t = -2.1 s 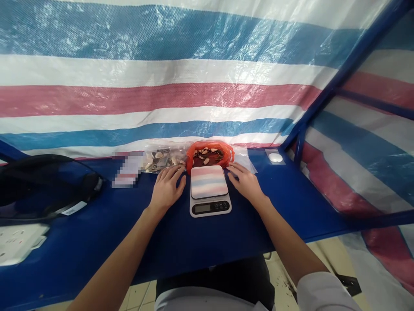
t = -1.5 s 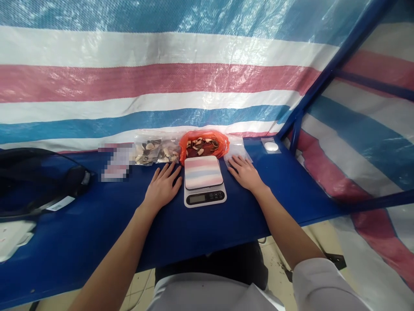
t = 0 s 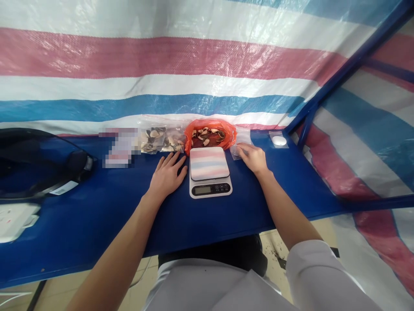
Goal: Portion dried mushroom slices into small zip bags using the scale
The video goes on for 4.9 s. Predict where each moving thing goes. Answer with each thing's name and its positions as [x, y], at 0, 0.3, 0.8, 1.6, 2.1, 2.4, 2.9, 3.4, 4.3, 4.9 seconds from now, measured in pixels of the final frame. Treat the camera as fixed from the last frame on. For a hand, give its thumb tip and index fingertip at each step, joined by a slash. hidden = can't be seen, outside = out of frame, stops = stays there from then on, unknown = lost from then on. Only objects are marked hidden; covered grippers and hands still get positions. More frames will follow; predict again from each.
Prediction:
small clear zip bag: [241, 147] [240, 147] [218, 152] [194, 144] [189, 153] [192, 149] [183, 150] [186, 149] [196, 140] [196, 139]
left hand: [185, 167]/[186, 157] [183, 164]/[185, 157] [200, 145]/[202, 141] [189, 139]/[189, 134] [189, 137]/[191, 136] [186, 126]/[184, 133] [188, 129]/[188, 139] [196, 134]/[193, 144] [209, 152]/[192, 120] [203, 148]/[195, 126]
right hand: [238, 148]/[235, 146] [245, 146]/[241, 146] [235, 141]/[229, 143] [216, 124]/[208, 128] [195, 131]/[193, 130] [200, 130]/[198, 131] [194, 136]/[193, 137] [196, 137]/[195, 138] [203, 136]/[202, 139] [202, 128]/[200, 129]

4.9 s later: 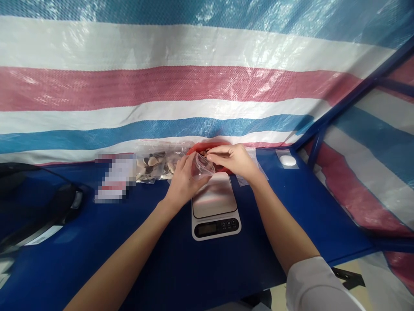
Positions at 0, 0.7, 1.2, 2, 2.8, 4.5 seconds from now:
small clear zip bag: [201, 170] [200, 173] [189, 172] [183, 169] [185, 169] [190, 170]
dried mushroom slice: hidden hidden hidden hidden [209, 158] [200, 159]
left hand: [208, 175]/[199, 151] [214, 179]/[201, 152] [202, 167]/[193, 152] [197, 163]/[189, 151] [198, 164]/[191, 151] [206, 171]/[198, 149]
right hand: [208, 157]/[205, 157] [200, 168]/[200, 171] [217, 154]/[213, 153] [205, 158]/[203, 155] [207, 159]/[206, 155] [198, 164]/[192, 159]

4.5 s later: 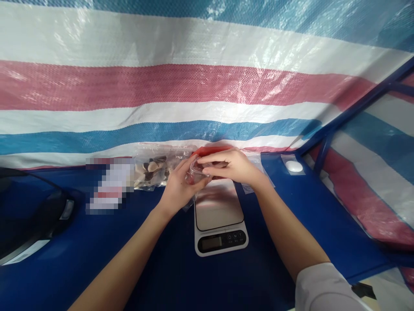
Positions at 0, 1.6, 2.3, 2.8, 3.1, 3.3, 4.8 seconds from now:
small clear zip bag: [193, 177] [188, 176] [194, 178] [194, 182] [194, 182] [192, 181] [180, 174]
dried mushroom slice: hidden [214, 171] [214, 160] [204, 171] hidden hidden hidden
left hand: [211, 178]/[202, 154] [203, 174]/[193, 153] [208, 180]/[201, 157] [214, 186]/[208, 159] [211, 183]/[206, 159] [207, 179]/[203, 156] [191, 168]/[184, 150]
right hand: [203, 171]/[197, 165] [211, 172]/[208, 175] [214, 162]/[208, 161] [205, 174]/[202, 180] [204, 174]/[198, 176] [209, 167]/[202, 165] [203, 170]/[195, 170]

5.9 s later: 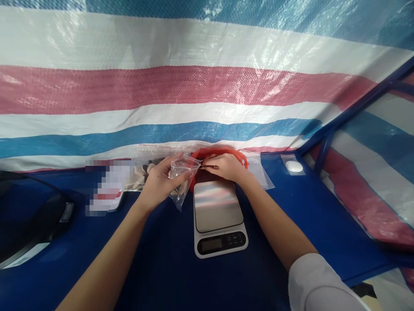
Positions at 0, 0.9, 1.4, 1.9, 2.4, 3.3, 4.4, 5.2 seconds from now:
small clear zip bag: [183, 178] [191, 186] [188, 181] [186, 181] [187, 181] [189, 181] [196, 184] [195, 179]
dried mushroom slice: [208, 166] [199, 172] hidden hidden hidden hidden hidden hidden
dried mushroom slice: hidden hidden hidden hidden [225, 167] [221, 162] [204, 172] hidden
left hand: [193, 172]/[185, 153] [206, 183]/[202, 159] [201, 178]/[195, 155] [198, 175]/[189, 155] [200, 177]/[192, 156] [202, 179]/[195, 157] [211, 185]/[207, 161] [206, 179]/[200, 156]
right hand: [205, 167]/[200, 168] [203, 172]/[194, 178] [209, 165]/[202, 164] [229, 166]/[222, 170] [226, 167]/[224, 171] [221, 164]/[217, 167] [208, 175]/[201, 174] [217, 170]/[218, 168]

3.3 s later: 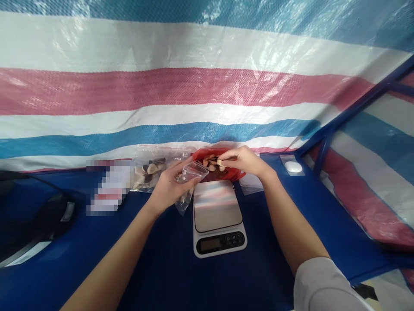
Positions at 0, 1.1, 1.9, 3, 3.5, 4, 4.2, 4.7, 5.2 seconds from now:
small clear zip bag: [189, 181] [195, 184] [194, 179] [197, 180] [195, 183] [196, 183] [199, 183] [215, 193] [222, 193]
dried mushroom slice: [220, 162] [203, 172] hidden hidden hidden hidden hidden hidden hidden
dried mushroom slice: hidden hidden [220, 168] [214, 162] [200, 171] hidden hidden hidden hidden
left hand: [201, 179]/[195, 157] [210, 185]/[206, 161] [205, 179]/[200, 156] [206, 182]/[201, 160] [209, 183]/[206, 165] [210, 183]/[203, 157] [211, 184]/[204, 158] [211, 197]/[211, 177] [217, 204]/[217, 185]
right hand: [220, 164]/[217, 167] [207, 175]/[200, 173] [217, 170]/[218, 168] [215, 163]/[212, 159] [206, 174]/[201, 179] [200, 178]/[195, 177] [203, 177]/[201, 180] [234, 188]/[230, 183] [239, 188]/[238, 188]

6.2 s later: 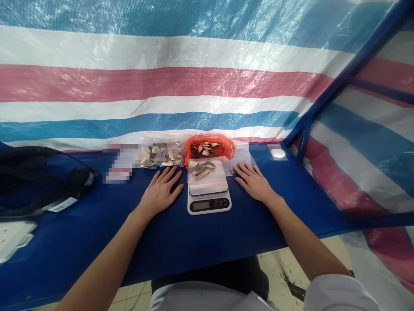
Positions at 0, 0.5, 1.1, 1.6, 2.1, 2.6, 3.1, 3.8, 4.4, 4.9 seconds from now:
left hand: [182, 185]/[183, 172] [182, 185]/[183, 171] [182, 182]/[182, 171] [197, 178]/[200, 167] [199, 176]/[201, 168] [210, 154]/[212, 150] [211, 152]/[210, 153] [202, 147]/[200, 152] [197, 148]/[198, 152] [198, 154]/[197, 155]
right hand: [236, 178]/[233, 167] [237, 178]/[233, 167] [237, 178]/[234, 167] [228, 165]/[228, 160] [227, 171]/[228, 165] [220, 160]/[216, 154] [220, 151]/[219, 148] [219, 150]/[215, 152] [215, 154]/[214, 156] [218, 151]/[218, 154]

